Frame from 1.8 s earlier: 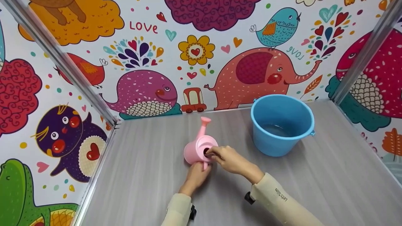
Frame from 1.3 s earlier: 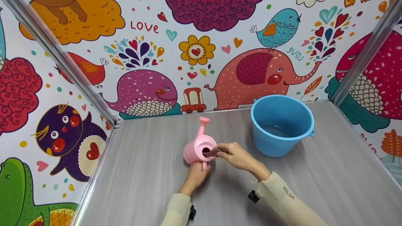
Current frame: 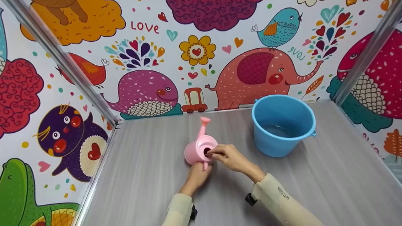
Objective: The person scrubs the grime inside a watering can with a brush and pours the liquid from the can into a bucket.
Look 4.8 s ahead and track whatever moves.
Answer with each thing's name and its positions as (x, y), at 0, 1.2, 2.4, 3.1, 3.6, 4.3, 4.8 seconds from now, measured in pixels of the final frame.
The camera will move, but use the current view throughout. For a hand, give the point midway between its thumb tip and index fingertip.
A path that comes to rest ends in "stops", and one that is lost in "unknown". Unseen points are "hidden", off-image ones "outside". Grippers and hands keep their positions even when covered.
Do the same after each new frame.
right hand: (209, 157) (212, 155) (221, 162) (210, 159) (207, 154) (210, 153) (207, 152)

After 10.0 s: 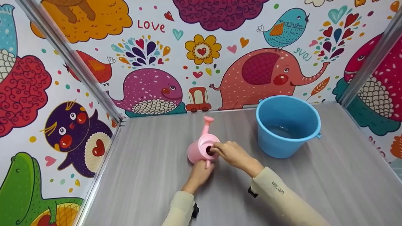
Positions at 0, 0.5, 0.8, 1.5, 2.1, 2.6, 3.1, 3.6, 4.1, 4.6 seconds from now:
right hand: (211, 154) (214, 154) (219, 149) (214, 156) (225, 149) (221, 154) (214, 155) (223, 150) (219, 157) (215, 160)

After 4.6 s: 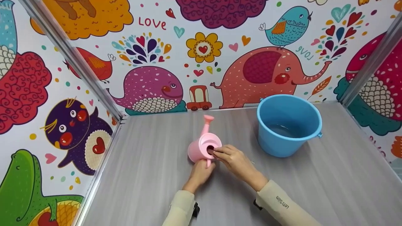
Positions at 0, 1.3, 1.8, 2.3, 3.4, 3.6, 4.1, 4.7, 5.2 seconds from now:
right hand: (215, 159) (216, 158) (214, 151) (217, 150) (216, 149) (215, 150) (215, 152) (216, 151) (219, 148)

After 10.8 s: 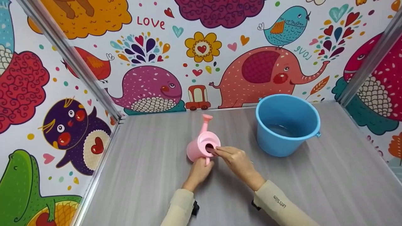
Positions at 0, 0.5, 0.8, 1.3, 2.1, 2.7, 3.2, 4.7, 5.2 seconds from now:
right hand: (216, 156) (221, 157) (216, 153) (211, 149) (216, 149) (211, 146) (212, 148) (213, 154) (214, 150)

